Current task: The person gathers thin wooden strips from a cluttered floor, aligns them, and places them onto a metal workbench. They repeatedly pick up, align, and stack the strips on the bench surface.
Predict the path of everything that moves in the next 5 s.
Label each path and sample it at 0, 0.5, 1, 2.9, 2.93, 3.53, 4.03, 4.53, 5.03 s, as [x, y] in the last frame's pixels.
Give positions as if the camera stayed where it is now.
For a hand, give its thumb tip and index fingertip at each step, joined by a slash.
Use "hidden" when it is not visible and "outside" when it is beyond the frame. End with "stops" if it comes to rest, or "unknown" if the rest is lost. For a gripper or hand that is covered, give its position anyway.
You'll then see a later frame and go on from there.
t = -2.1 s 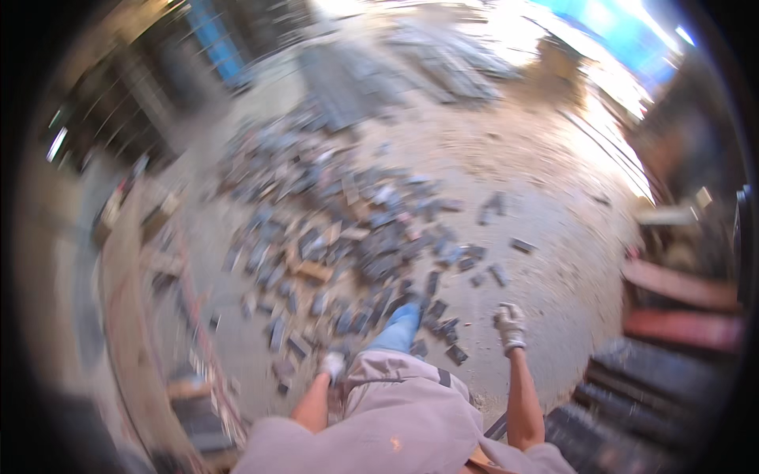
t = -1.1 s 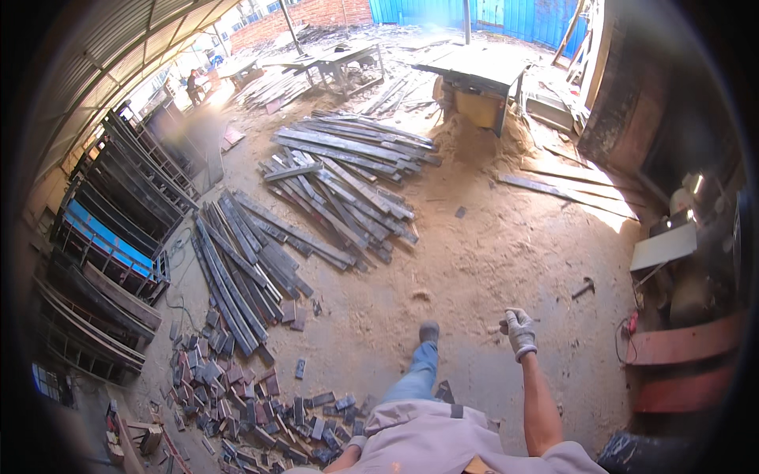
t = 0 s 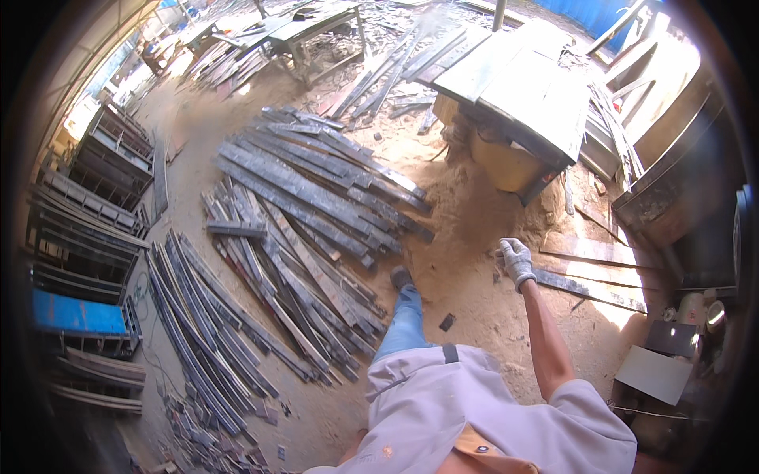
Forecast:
bundle of long dark plywood strips: [382, 73] [382, 73] [382, 73] [387, 74] [388, 74] [384, 79] [390, 80] [403, 94] [393, 89]
long dark plywood strip with a hole: hidden [394, 67] [394, 67] [394, 67] [394, 67] [394, 67] [394, 67] [385, 82] [383, 79]
left hand: [377, 405]/[378, 409] [338, 182]/[335, 177] [323, 124]/[321, 124] [362, 103]/[368, 110] [363, 104]/[370, 111] [369, 113]/[369, 114] [365, 127]/[366, 124] [360, 127]/[353, 122] [368, 112]/[366, 114]
right hand: [503, 244]/[500, 248] [430, 161]/[429, 166] [356, 75]/[356, 81] [370, 101]/[373, 105] [370, 100]/[372, 105] [370, 93]/[369, 100] [366, 108]/[371, 109] [386, 104]/[391, 108] [376, 99]/[379, 103]

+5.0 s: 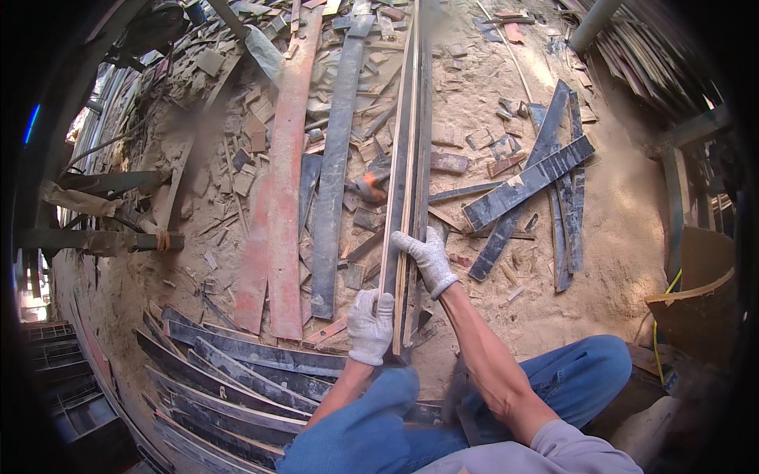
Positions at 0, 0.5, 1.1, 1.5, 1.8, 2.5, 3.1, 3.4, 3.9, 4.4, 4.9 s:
bundle of long dark plywood strips: [413, 154] [438, 131] [426, 146] [419, 139] [422, 142] [418, 185] [415, 188] [413, 164] [401, 85] hidden hidden
long dark plywood strip with a hole: [398, 160] [430, 135] [419, 148] [419, 144] [428, 153] [423, 193] hidden hidden hidden hidden hidden
long dark plywood strip: [337, 148] [342, 112] [383, 134] [393, 130] [412, 138] [398, 186] hidden hidden hidden hidden hidden
left hand: [390, 297]/[380, 295] [351, 284]/[308, 265] [381, 325]/[409, 298] [392, 326]/[412, 295] [418, 323]/[414, 295] [412, 307]/[426, 301] [421, 308]/[426, 295] [427, 314]/[429, 300] [432, 379]/[398, 323] unknown
right hand: [392, 237]/[397, 230] [452, 242]/[433, 236] [428, 242]/[419, 234] [421, 241]/[419, 231] [423, 240]/[419, 230] [432, 237]/[416, 234] [405, 226]/[404, 224] [407, 234]/[402, 227] [477, 120]/[363, 158] unknown

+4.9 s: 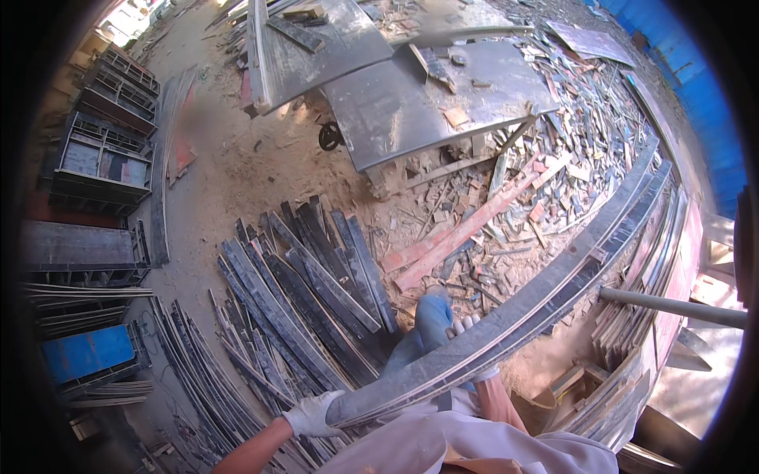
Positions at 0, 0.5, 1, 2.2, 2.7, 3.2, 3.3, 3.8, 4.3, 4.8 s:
bundle of long dark plywood strips: [534, 314] [521, 220] [303, 151] [276, 119] [274, 102] outside outside [222, 24] [253, 46] [264, 49]
left hand: [342, 431]/[341, 392] [283, 284]/[265, 250] [216, 180]/[213, 156] [211, 74]/[216, 61] [218, 86]/[226, 74] [212, 110]/[227, 103] [193, 108]/[212, 102] [219, 17]/[228, 20] [260, 44]/[274, 46] [256, 29]/[251, 32]
right hand: [452, 335]/[456, 330] [440, 218]/[418, 200] [332, 142]/[316, 131] [254, 93]/[248, 79] [231, 69]/[238, 66] [182, 44]/[191, 40] [182, 47]/[188, 44] [191, 111]/[189, 111] [207, 103]/[215, 97] [232, 87]/[246, 70]

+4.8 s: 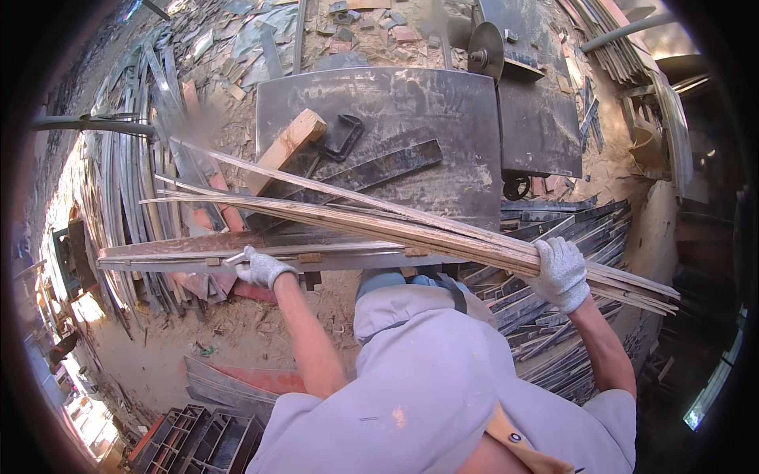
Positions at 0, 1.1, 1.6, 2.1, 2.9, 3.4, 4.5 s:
bundle of long dark plywood strips: [385, 225] [392, 251] [380, 236] [389, 236] [384, 228] [371, 218] [351, 223]
light wooden block: [286, 149] [286, 149] [274, 156] [316, 113] [317, 104] stops
short black plywood board: [362, 177] [372, 155] [356, 139] [357, 134] [358, 139] [362, 135] [363, 142]
black C-clamp: [344, 137] [344, 137] [344, 128] [344, 119] stops
left hand: [248, 245]/[239, 256] [346, 171]/[356, 146] [340, 167]/[320, 106] [342, 122]/[337, 80] [328, 169]/[340, 128] [352, 165]/[352, 115] [315, 231]/[320, 197]
right hand: [523, 274]/[538, 244] [504, 300]/[507, 280] [511, 292]/[520, 265] [516, 289]/[523, 259] [514, 267]/[517, 242] [511, 267]/[520, 244] [476, 231]/[473, 199]

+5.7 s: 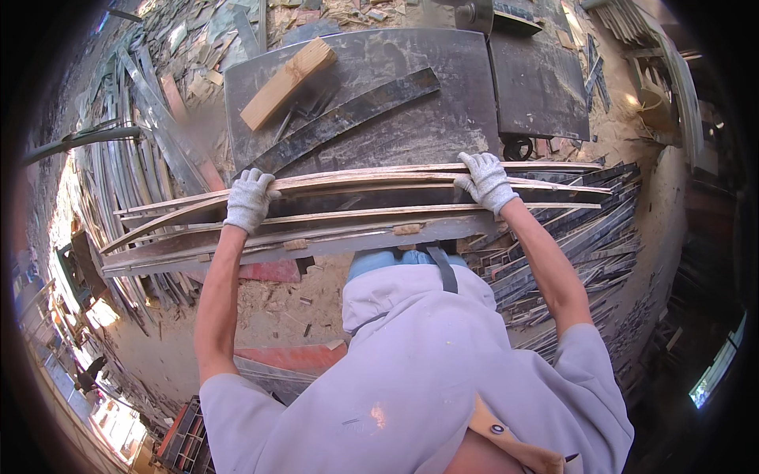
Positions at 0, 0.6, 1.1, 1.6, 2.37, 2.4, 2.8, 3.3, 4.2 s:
bundle of long dark plywood strips: [362, 192] [370, 185] [399, 166] [404, 165] [435, 170] [435, 173] [449, 199] [448, 192] [470, 195]
left hand: [277, 193]/[271, 179] [276, 169]/[271, 170] [268, 163]/[264, 169] [275, 193]/[268, 163] [238, 196]/[242, 181] [238, 197]/[243, 181] [268, 242]/[266, 214] [263, 241]/[262, 213] [404, 233]/[404, 183]
right hand: [457, 181]/[461, 154] [456, 180]/[466, 151] [477, 175]/[485, 131] [472, 164]/[468, 137] [530, 174]/[529, 160] [531, 179]/[527, 159] [541, 223]/[541, 209] [542, 193]/[542, 176] [567, 203]/[569, 190]

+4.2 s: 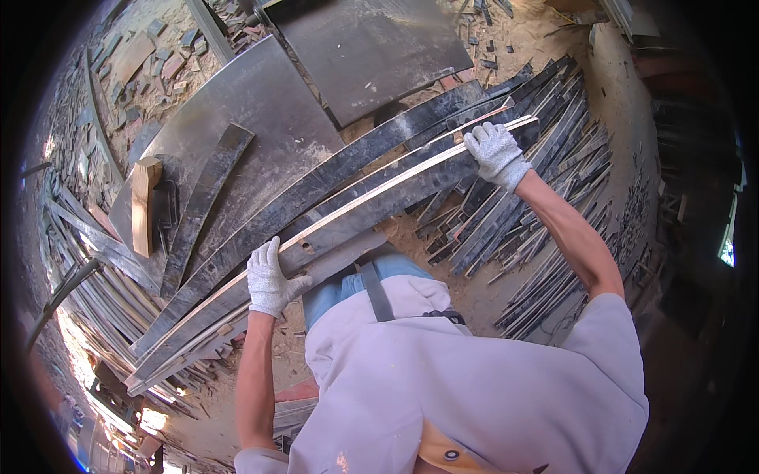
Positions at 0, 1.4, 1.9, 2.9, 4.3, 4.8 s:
bundle of long dark plywood strips: [344, 216] [343, 177] [337, 180] [350, 236] [323, 214] [311, 216]
left hand: [305, 280]/[276, 239] [272, 245]/[256, 214] [260, 256]/[244, 222] [258, 309]/[243, 285] [230, 298]/[220, 272] [234, 291]/[220, 260]
right hand: [475, 156]/[469, 140] [440, 123]/[430, 106] [420, 125]/[411, 113] [448, 194]/[442, 172] [386, 176]/[379, 160] [381, 169]/[376, 158]

